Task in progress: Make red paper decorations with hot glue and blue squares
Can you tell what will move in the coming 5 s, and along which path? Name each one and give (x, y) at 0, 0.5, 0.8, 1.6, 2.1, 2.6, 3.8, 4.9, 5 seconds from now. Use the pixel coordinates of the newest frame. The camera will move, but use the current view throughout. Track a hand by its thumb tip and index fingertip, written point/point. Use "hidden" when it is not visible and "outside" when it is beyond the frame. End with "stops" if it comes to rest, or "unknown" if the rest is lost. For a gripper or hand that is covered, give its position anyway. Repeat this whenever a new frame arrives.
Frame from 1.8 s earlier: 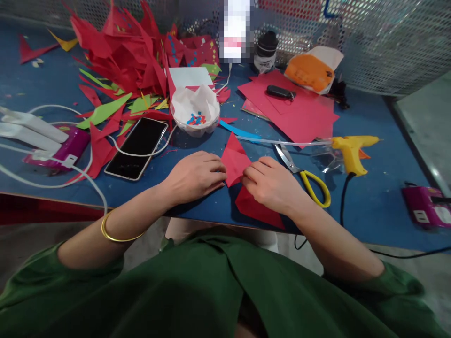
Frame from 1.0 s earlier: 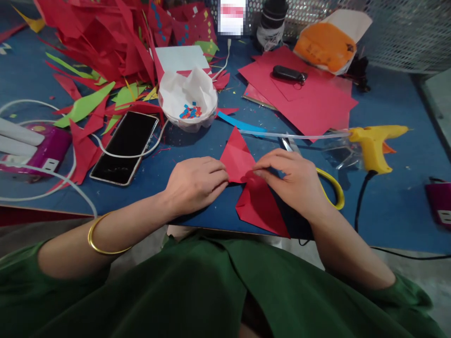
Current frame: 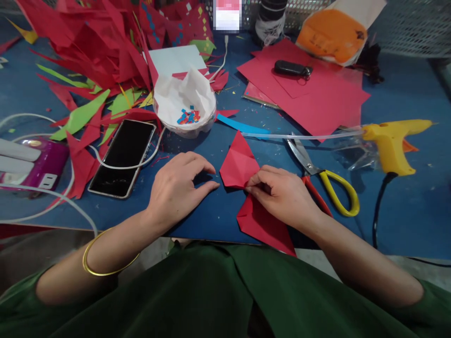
left hand: (218, 180)/(215, 176) (227, 178)/(225, 182) (224, 176)/(224, 181) (236, 204)/(240, 185) (246, 218)/(242, 187) (240, 213)/(242, 188) (238, 223)/(232, 181) (247, 236)/(250, 198) (248, 237)/(251, 199)
right hand: (250, 186)/(249, 190) (252, 186)/(250, 190) (252, 187)/(252, 191) (251, 186)/(255, 191) (258, 183)/(255, 186) (261, 210)/(246, 188) (257, 217)/(244, 190) (269, 210)/(253, 188) (268, 209)/(251, 187)

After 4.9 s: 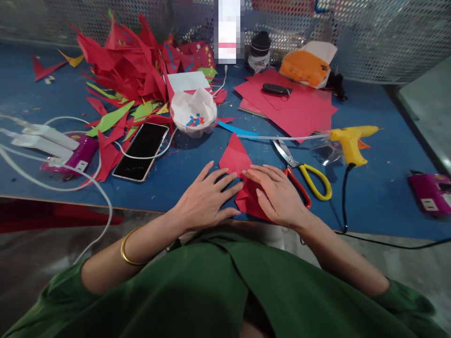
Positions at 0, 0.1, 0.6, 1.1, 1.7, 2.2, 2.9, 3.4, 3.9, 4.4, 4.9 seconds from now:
folded red paper decoration: (243, 178) (243, 178) (240, 176) (240, 174) (255, 160) (267, 142) (245, 140) (234, 129) (232, 123) (243, 148) (249, 155)
yellow hot glue gun: (350, 141) (350, 141) (350, 141) (350, 141) (350, 141) (350, 141) (347, 136) (352, 139) (420, 107) (343, 104) (295, 144)
left hand: (240, 213)/(243, 185) (241, 214)/(244, 185) (239, 207)/(238, 180) (229, 170)/(221, 166) (241, 149)/(233, 150) (262, 142)/(254, 133) (241, 123)/(238, 120) (224, 109)/(222, 103) (222, 108)/(220, 105) (244, 128)/(243, 130) (245, 133)/(250, 134)
right hand: (257, 191)/(244, 174) (256, 191)/(243, 174) (248, 197)/(236, 176) (245, 205)/(237, 178) (255, 155)/(258, 141) (270, 122)/(272, 118) (336, 146)/(350, 145) (343, 153)/(361, 143) (392, 124)/(388, 119) (327, 105)/(306, 117) (279, 156)/(276, 157)

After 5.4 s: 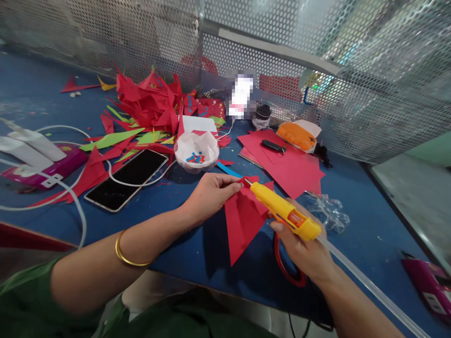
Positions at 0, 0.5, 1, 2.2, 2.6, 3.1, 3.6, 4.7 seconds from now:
yellow hot glue gun: (285, 212) (284, 212) (284, 212) (284, 211) (284, 212) (283, 212) (284, 212) (297, 202)
right hand: (269, 219)/(275, 224) (268, 219)/(279, 225) (268, 219)/(275, 220) (268, 218)/(275, 218) (268, 219)/(275, 219) (267, 218)/(278, 223) (268, 218)/(280, 225) (288, 206)/(278, 218)

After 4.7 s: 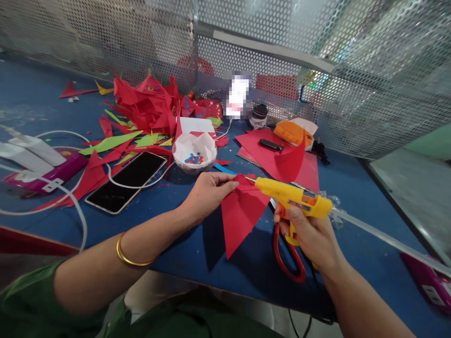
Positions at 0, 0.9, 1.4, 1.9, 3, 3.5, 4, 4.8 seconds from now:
folded red paper decoration: (242, 206) (243, 202) (246, 201) (249, 203) (260, 200) stops
yellow hot glue gun: (293, 199) (342, 200) (344, 205) (346, 210) stops
left hand: (241, 183)/(247, 183) (245, 180)/(244, 181) (241, 183)/(248, 179) (245, 185)/(253, 180) (257, 198)/(250, 207) (259, 200)/(247, 209) (256, 208)/(248, 212) (256, 191)/(250, 211)
right hand: (285, 203)/(276, 215) (339, 210)/(337, 206) (322, 196)/(318, 184) (264, 181)/(269, 176) (261, 192)/(262, 182) (261, 192)/(264, 182) stops

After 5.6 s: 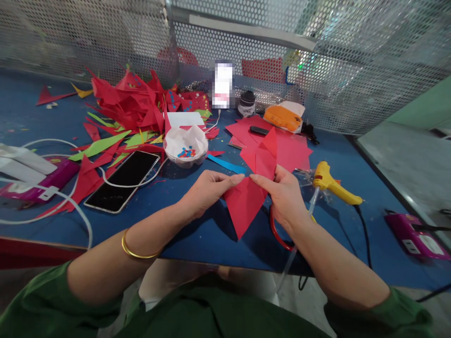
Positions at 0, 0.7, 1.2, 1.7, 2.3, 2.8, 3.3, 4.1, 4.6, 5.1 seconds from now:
folded red paper decoration: (253, 182) (252, 184) (251, 180) (233, 170) (237, 178) (240, 180) (243, 189) stops
yellow hot glue gun: (331, 183) (331, 183) (331, 183) (329, 178) (335, 173) (349, 156) (285, 180) (275, 185) stops
left hand: (247, 176)/(244, 193) (247, 180)/(232, 193) (252, 172)/(241, 172) (243, 159)/(242, 164) (238, 170)/(240, 175) (239, 173)/(239, 179) (240, 175)/(244, 179) (239, 175)/(242, 181) stops
right hand: (251, 175)/(255, 168) (266, 163)/(267, 166) (255, 170)/(257, 168) (326, 183)/(326, 167) (335, 186)/(336, 176) (333, 159)/(321, 158) (273, 186)/(267, 183) (265, 191)/(269, 190) (264, 192)/(269, 192) (265, 192)/(272, 193)

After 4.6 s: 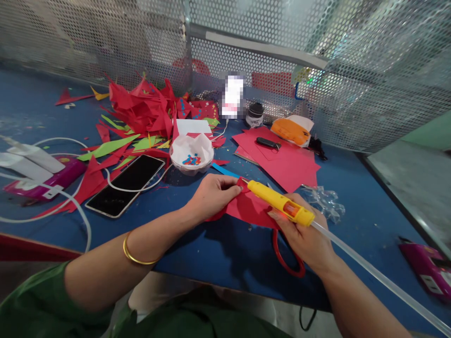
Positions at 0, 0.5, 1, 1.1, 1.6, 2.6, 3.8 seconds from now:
yellow hot glue gun: (281, 204) (281, 204) (282, 204) (282, 204) (281, 205) (282, 204) (299, 199)
right hand: (270, 209)/(275, 209) (270, 209)/(278, 211) (270, 209)/(277, 210) (270, 209)/(277, 210) (270, 209)/(277, 210) (270, 209)/(278, 210) (285, 205)/(282, 210)

